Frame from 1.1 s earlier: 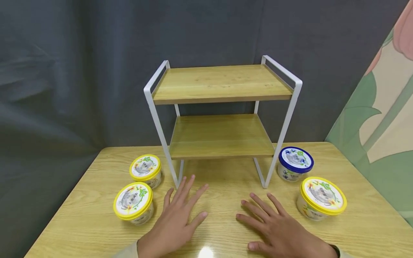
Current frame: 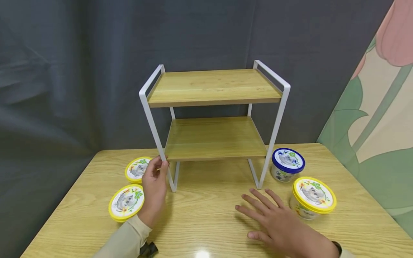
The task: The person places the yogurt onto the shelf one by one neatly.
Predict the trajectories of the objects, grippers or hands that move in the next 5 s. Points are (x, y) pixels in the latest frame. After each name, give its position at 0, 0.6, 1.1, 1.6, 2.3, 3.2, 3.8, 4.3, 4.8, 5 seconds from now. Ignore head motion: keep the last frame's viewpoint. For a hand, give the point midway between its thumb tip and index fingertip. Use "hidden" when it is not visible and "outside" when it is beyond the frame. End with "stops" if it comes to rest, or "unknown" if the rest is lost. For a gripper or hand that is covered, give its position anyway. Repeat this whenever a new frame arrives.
yogurt tub with yellow lid: (312, 199) (312, 199) (311, 199) (309, 199) (290, 198) (266, 200) (255, 202) stops
right hand: (246, 221) (290, 192) (310, 191) (308, 192) (289, 193) (266, 196) (254, 198) (260, 195) (262, 199) (262, 200)

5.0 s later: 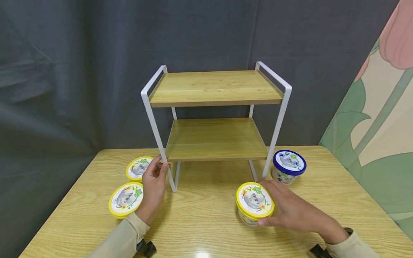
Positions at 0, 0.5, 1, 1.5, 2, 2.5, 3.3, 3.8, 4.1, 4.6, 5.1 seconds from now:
yogurt tub with yellow lid: (254, 204) (252, 202) (254, 184) (254, 160) (247, 145) (242, 144) (244, 138) stops
right hand: (261, 202) (258, 201) (260, 183) (261, 159) (258, 144) (255, 140) (257, 131) (257, 131) (257, 132) (259, 133) (265, 144)

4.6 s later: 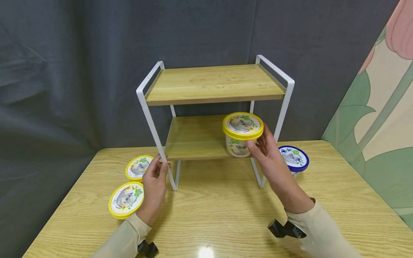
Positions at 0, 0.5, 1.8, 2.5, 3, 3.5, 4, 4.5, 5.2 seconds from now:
yogurt tub with blue lid: (292, 161) (292, 161) (288, 163) (288, 163) (287, 166) (289, 176) (290, 190) stops
right hand: (260, 130) (267, 142) (289, 153) (290, 153) (290, 157) (291, 167) (290, 179) (295, 178) (300, 190)

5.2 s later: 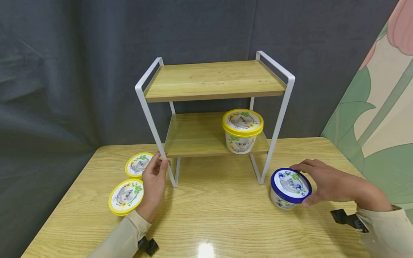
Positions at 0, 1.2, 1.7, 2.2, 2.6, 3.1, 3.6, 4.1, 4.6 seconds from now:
yogurt tub with blue lid: (290, 188) (263, 195) (255, 195) (250, 193) (250, 193) (248, 192) (248, 190) (252, 185) (264, 169)
right hand: (299, 187) (271, 194) (264, 193) (260, 189) (260, 189) (257, 190) (255, 188) (260, 182) (274, 165)

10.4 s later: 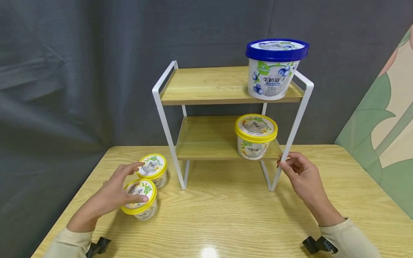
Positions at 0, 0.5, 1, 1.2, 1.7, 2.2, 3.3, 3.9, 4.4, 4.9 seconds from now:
yogurt tub with yellow lid: (140, 199) (140, 198) (145, 200) (152, 202) (177, 204) (199, 203) (208, 200) (209, 200) (210, 198) (201, 164)
left hand: (151, 180) (145, 195) (152, 200) (159, 201) (184, 203) (204, 201) (210, 193) (209, 197) (209, 193) (196, 159)

